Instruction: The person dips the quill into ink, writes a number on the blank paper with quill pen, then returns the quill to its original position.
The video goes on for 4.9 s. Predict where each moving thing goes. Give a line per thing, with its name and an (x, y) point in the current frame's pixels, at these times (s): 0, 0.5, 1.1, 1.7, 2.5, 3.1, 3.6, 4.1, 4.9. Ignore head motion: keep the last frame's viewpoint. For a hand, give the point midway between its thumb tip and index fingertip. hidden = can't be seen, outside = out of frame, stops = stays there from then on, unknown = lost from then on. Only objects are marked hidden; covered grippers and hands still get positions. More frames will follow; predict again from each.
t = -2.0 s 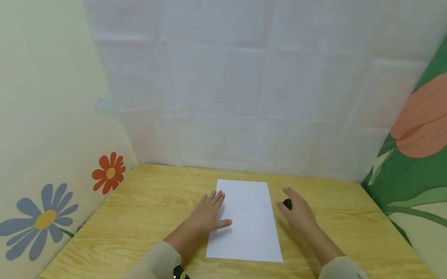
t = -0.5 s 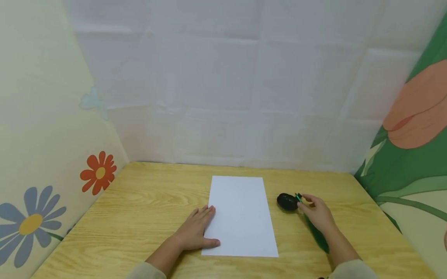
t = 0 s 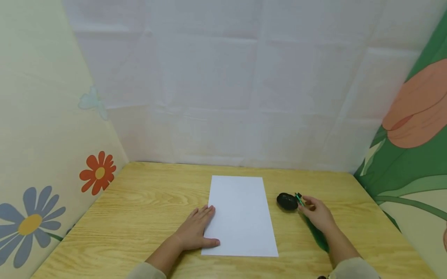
green feather quill pen: (312, 226) (311, 225) (311, 226) (311, 222) (304, 220) (299, 221) (292, 218) (291, 215) (319, 207)
right hand: (293, 202) (293, 203) (294, 203) (296, 200) (292, 193) (287, 193) (286, 192) (285, 191) (282, 192)

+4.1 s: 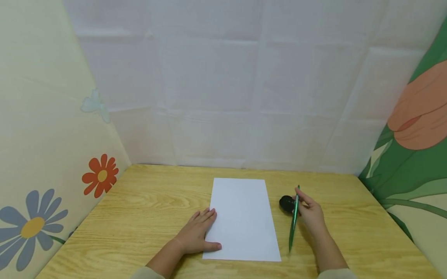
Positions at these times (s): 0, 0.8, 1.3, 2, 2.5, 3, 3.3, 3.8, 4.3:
green feather quill pen: (294, 219) (323, 210) (323, 206) (324, 205) (323, 208) (323, 208) (324, 207) (324, 206) (319, 204)
right hand: (288, 194) (285, 194) (285, 195) (285, 198) (283, 199) (283, 198) (283, 199) (286, 200) (285, 204)

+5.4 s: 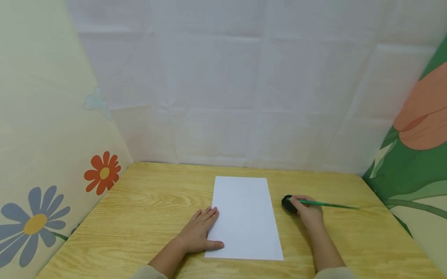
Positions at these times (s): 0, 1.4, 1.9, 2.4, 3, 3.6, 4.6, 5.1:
green feather quill pen: (323, 204) (282, 193) (274, 189) (270, 186) (268, 186) stops
right hand: (284, 198) (253, 190) (248, 188) (245, 187) (245, 188) stops

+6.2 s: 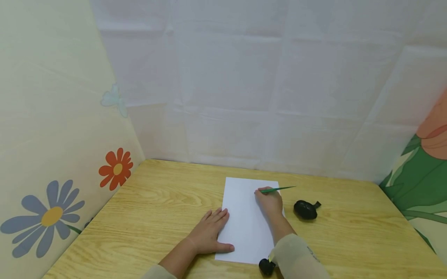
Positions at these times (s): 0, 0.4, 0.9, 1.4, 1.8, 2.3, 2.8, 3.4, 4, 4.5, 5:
green feather quill pen: (274, 190) (273, 190) (271, 190) (271, 191) (270, 192) (269, 193) (268, 193) (268, 195) stops
right hand: (249, 192) (248, 192) (247, 192) (246, 193) (245, 194) (243, 195) (242, 197) (240, 199) (239, 200) stops

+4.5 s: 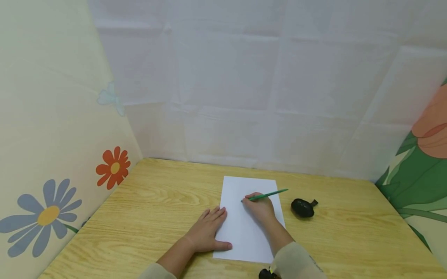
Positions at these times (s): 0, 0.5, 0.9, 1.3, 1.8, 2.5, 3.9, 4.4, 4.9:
green feather quill pen: (265, 195) (265, 197) (265, 198) (265, 199) (265, 200) (266, 201) (267, 205) (269, 206) (270, 208)
right hand: (237, 200) (236, 202) (236, 203) (236, 205) (236, 207) (235, 209) (237, 215) (238, 217) (239, 218)

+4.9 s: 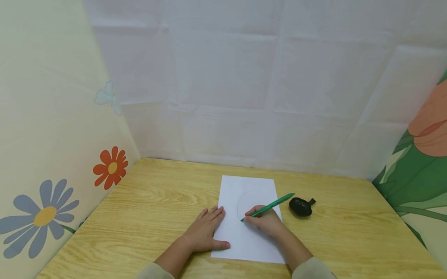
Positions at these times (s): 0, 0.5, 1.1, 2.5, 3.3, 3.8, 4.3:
green feather quill pen: (268, 207) (271, 209) (273, 210) (278, 211) (281, 211) (283, 211) (286, 211)
right hand: (238, 218) (240, 219) (242, 221) (247, 224) (250, 225) (252, 224) (254, 223)

